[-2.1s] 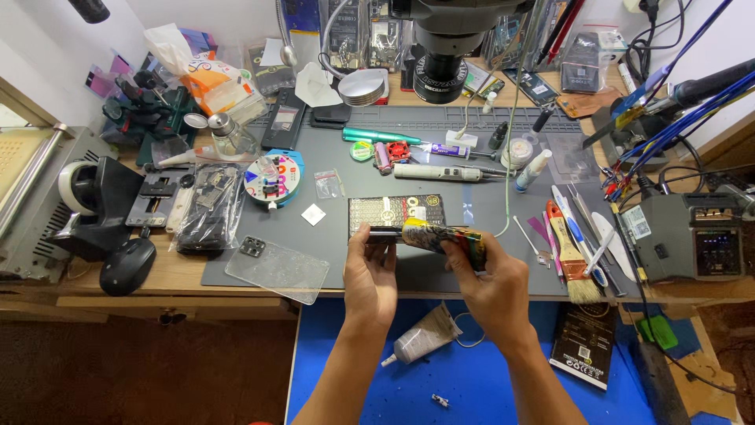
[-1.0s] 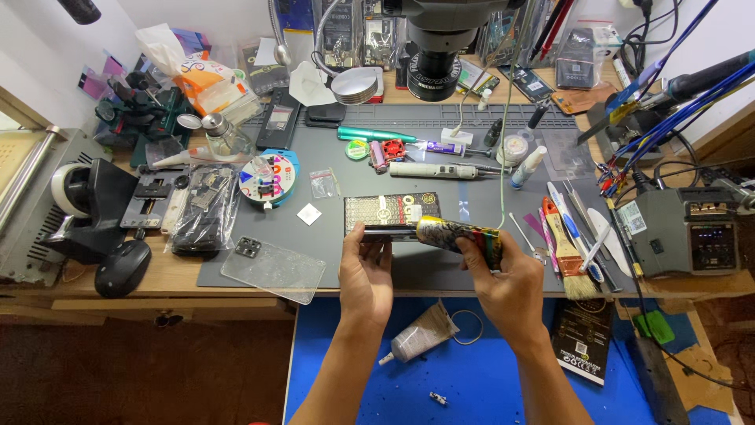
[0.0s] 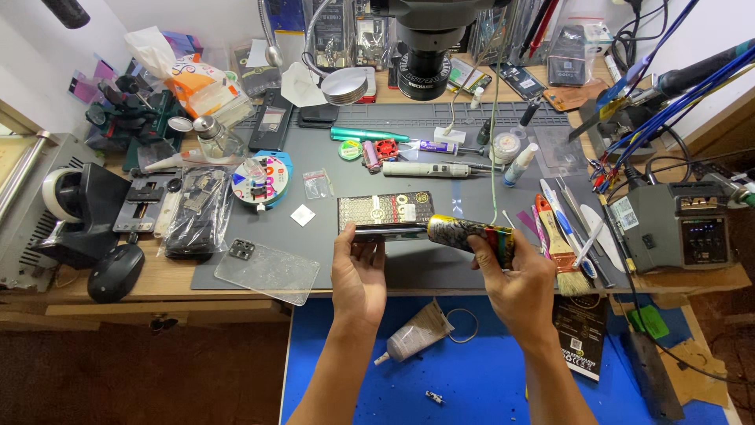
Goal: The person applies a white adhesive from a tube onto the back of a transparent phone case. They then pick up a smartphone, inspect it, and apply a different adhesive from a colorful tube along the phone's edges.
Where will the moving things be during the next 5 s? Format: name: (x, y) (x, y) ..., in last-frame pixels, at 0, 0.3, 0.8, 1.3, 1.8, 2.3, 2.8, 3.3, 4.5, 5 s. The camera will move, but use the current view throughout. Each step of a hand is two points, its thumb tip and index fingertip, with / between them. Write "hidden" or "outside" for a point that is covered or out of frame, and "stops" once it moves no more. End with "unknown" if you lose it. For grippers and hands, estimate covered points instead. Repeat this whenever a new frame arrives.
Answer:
black smartphone: (395, 230) (397, 231) (399, 230) (401, 230) (403, 230) (405, 229) (403, 227) (402, 229) (403, 230) (372, 207)
colorful adhesive tube: (467, 236) (472, 236) (479, 234) (488, 236) (496, 235) (504, 235) (509, 235) (485, 235) (560, 222) (601, 236)
white charging cable: (493, 174) (494, 175) (493, 174) (492, 175) (493, 174) (493, 175) (493, 175) (494, 175) (494, 175) (467, 152)
left hand: (349, 223)/(354, 234) (349, 223)/(354, 233) (349, 223)/(355, 233) (348, 222)/(353, 233) (348, 223)/(353, 233) (348, 222)/(353, 234) (347, 220)/(353, 231) (349, 223)/(354, 234) (346, 222)/(352, 235) (306, 217)/(310, 211)
right hand: (474, 240)/(480, 249) (478, 238)/(484, 246) (485, 236)/(491, 247) (493, 236)/(499, 251) (503, 234)/(506, 246) (509, 234)/(513, 250) (514, 234)/(517, 249) (490, 239)/(492, 246) (577, 227)/(570, 226) (620, 252)/(610, 253)

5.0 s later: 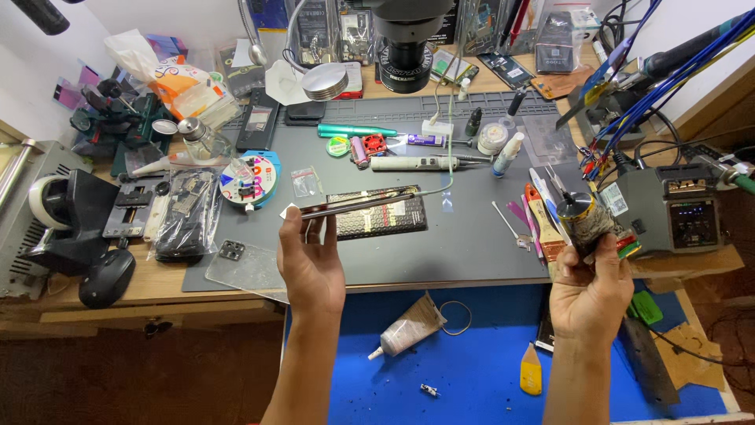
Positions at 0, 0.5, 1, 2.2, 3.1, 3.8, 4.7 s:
black smartphone: (357, 203) (374, 216) (385, 224) stops
colorful adhesive tube: (590, 224) (587, 234) (578, 237) (420, 206) (412, 214) (407, 210) (404, 198)
white charging cable: (451, 144) (394, 119) (392, 119) (403, 120) stops
left hand: (290, 216)/(296, 210) (401, 259)/(351, 220) (398, 276)/(406, 258) (397, 275)/(419, 273) stops
right hand: (608, 239)/(599, 240) (606, 247)/(596, 250) (597, 247)/(589, 247) (423, 184)/(420, 177) (414, 192)/(411, 181) (406, 188)/(406, 177) (403, 178)/(405, 168)

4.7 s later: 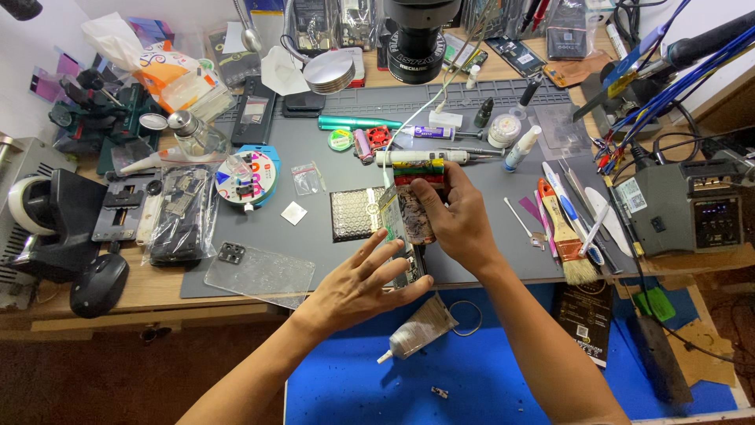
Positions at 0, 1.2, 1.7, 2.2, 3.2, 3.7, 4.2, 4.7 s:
black smartphone: (396, 230) (398, 231) (400, 232) (401, 233) (400, 233) (400, 235) (399, 230) (391, 200)
colorful adhesive tube: (418, 201) (412, 179) (408, 166) (405, 153) (399, 129) (396, 123) (417, 118) (494, 248)
white charging cable: (413, 116) (420, 107) (424, 104) (428, 100) (445, 84) (446, 83) (395, 136) (433, 105)
left hand: (405, 278)/(433, 281) (394, 276)/(436, 280) (403, 276)/(428, 283) (404, 277)/(429, 285) (400, 277)/(428, 286) (401, 278)/(428, 287) (402, 281)/(427, 283) (399, 236)/(395, 164)
right hand: (418, 180)/(418, 167) (406, 160)/(406, 151) (404, 152)/(406, 144) (400, 140)/(404, 138) (398, 115)/(400, 117) (397, 111)/(400, 114) (420, 109)/(423, 106) (479, 224)/(489, 212)

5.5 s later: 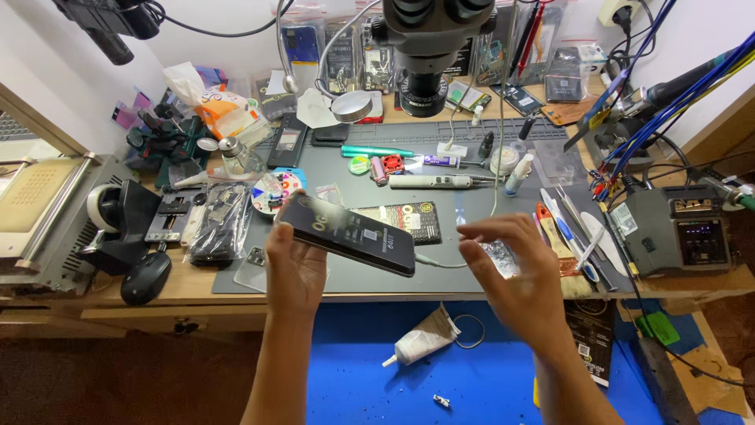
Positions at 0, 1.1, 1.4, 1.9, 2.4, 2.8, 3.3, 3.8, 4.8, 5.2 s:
black smartphone: (348, 234) (363, 249) (361, 248) (357, 249) (327, 241) (332, 245) (364, 249) (364, 247) (382, 254) (384, 255)
colorful adhesive tube: (500, 256) (500, 256) (500, 256) (500, 256) (500, 256) (489, 247) (602, 240) (581, 229) (454, 211) (460, 208)
white charging cable: (497, 189) (484, 193) (484, 194) (483, 194) (475, 196) (487, 195) (517, 205) (509, 197) (510, 187) (514, 186)
left hand: (283, 222)/(297, 197) (310, 236)/(315, 204) (308, 238)/(315, 206) (299, 237)/(315, 208) (263, 234)/(290, 219) (271, 236)/(295, 228) (306, 239)/(343, 229) (309, 242)/(348, 237) (324, 259)/(359, 259) (326, 260)/(357, 262)
right hand: (463, 246)/(462, 231) (366, 270)/(356, 192) (364, 268)/(353, 191) (358, 269)/(349, 195) (502, 243)/(518, 227) (479, 270)/(505, 238) (628, 255)/(618, 252) (624, 267)/(606, 244) (490, 242)/(485, 231) (484, 233)/(483, 222)

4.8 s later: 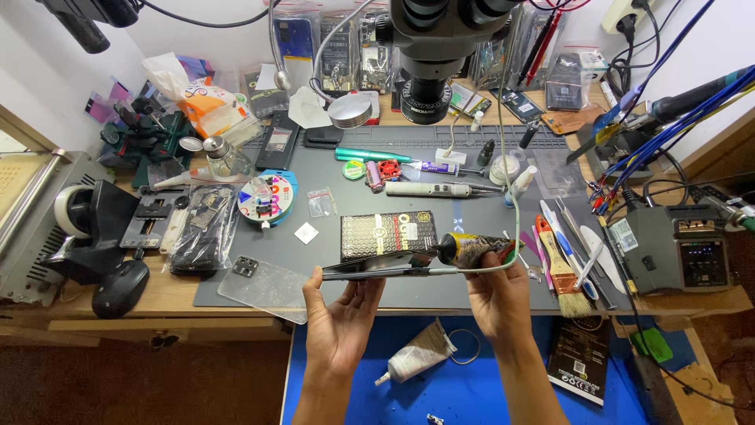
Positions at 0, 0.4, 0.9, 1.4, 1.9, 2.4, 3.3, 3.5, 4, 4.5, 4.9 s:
colorful adhesive tube: (475, 250) (478, 242) (486, 241) stops

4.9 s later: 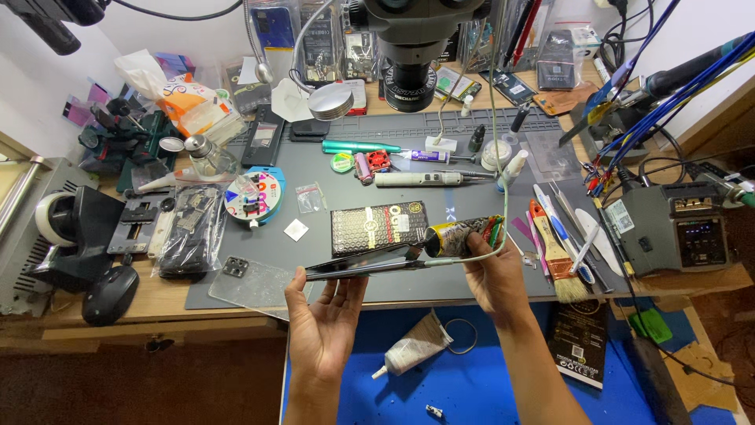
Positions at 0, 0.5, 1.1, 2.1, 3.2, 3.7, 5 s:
left hand: (300, 272)/(331, 267) (298, 272)/(331, 266) (295, 272)/(328, 267) (292, 273)/(326, 268) (286, 274)/(321, 265) stops

